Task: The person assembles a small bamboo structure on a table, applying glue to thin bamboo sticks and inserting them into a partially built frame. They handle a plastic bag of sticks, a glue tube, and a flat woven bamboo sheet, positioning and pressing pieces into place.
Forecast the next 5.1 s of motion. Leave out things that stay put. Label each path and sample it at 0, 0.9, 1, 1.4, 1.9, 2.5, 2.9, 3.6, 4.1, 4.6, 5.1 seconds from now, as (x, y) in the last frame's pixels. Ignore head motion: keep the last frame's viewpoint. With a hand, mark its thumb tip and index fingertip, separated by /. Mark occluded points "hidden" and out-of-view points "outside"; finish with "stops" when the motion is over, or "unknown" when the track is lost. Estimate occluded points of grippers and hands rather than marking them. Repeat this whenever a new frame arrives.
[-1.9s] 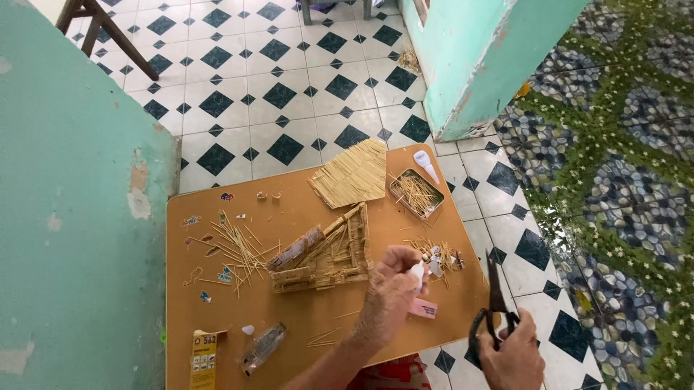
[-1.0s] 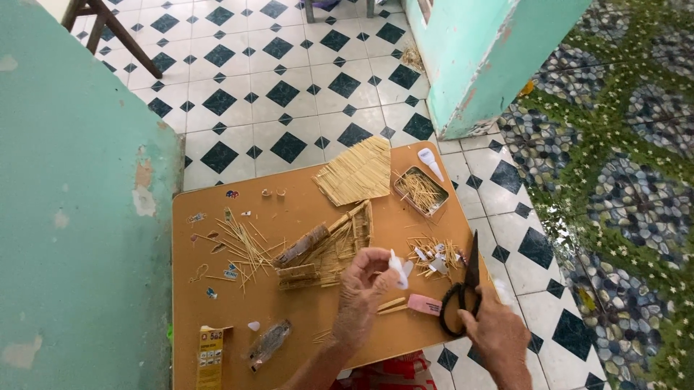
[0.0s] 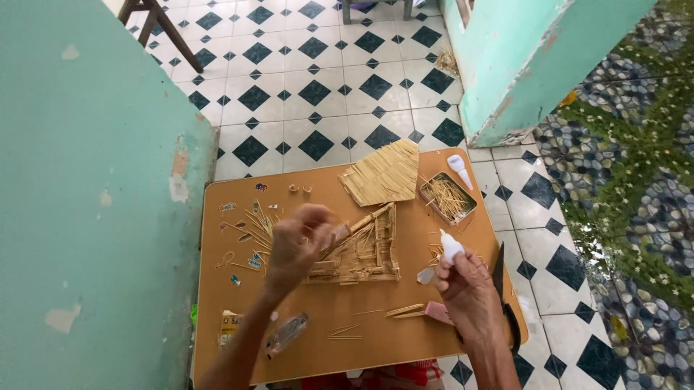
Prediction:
small white glue bottle: (451, 247) (431, 283) (435, 283) (443, 285) (439, 282) (425, 275) (437, 274) (437, 267) stops
tiny bamboo stick piece: hidden hidden hidden hidden hidden (375, 255) (396, 262) (403, 259) stops
left hand: (329, 225)/(332, 220) (285, 221)/(281, 229) (290, 222)/(278, 233) (288, 223)/(278, 224) (290, 213)/(283, 197) (368, 258)/(369, 254) (391, 262)/(393, 260) (399, 257)/(400, 253) (396, 254)/(398, 253) stops
right hand: (457, 258)/(461, 259) (440, 289)/(430, 274) (446, 290)/(437, 276) (451, 291)/(446, 280) (449, 287)/(444, 276) (439, 279)/(434, 264) (450, 279)/(445, 268) (450, 272)/(447, 261) stops

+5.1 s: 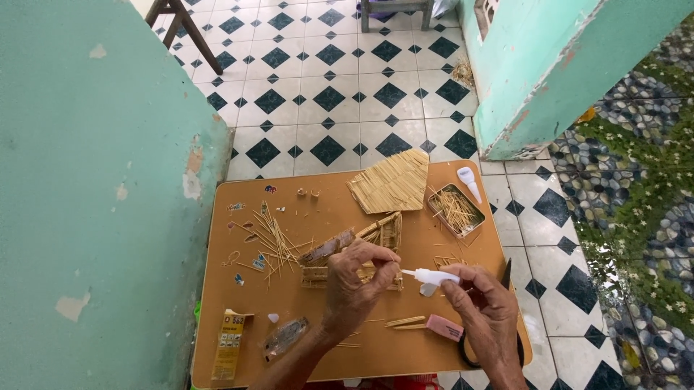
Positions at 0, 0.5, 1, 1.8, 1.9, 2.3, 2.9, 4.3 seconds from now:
small white glue bottle: (434, 277) (433, 276) (453, 290) (443, 298) (443, 298) (442, 297) (461, 283) (432, 238)
left hand: (397, 262)/(397, 261) (389, 259)/(392, 260) (357, 214)/(359, 217) (354, 221)/(356, 226) stops
right hand: (446, 284)/(444, 272) (445, 283)/(443, 273) (466, 296)/(464, 284) (454, 304)/(452, 290) (454, 306)/(454, 290) (454, 305)/(455, 289) (467, 294)/(466, 286) (436, 248)/(440, 240)

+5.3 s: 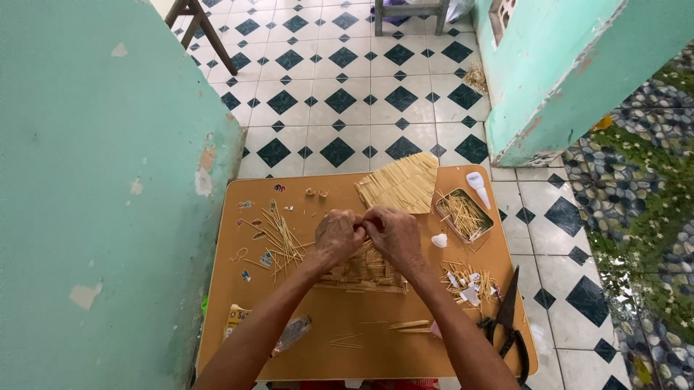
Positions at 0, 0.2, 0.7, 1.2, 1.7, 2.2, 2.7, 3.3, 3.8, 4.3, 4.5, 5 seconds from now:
right hand: (364, 224)/(364, 220) (364, 224)/(365, 221) (366, 225)/(365, 220) (368, 231)/(363, 210) (365, 230)/(360, 207) (362, 230)/(360, 211) (366, 223)/(362, 221) (367, 228)/(369, 228) (365, 222)/(369, 221) (359, 226)/(363, 225) stops

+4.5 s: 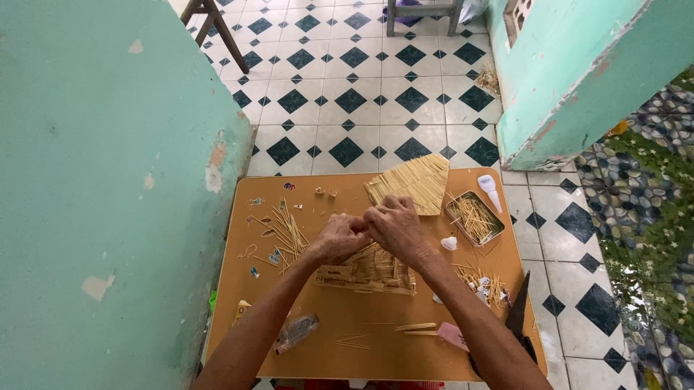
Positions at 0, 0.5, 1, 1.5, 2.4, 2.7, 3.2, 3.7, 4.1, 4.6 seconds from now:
left hand: (369, 235)/(373, 234) (370, 235)/(369, 235) (369, 236)/(366, 239) (366, 238)/(368, 238) (359, 242)/(357, 248) (357, 245)/(356, 251) (359, 249)/(356, 254) stops

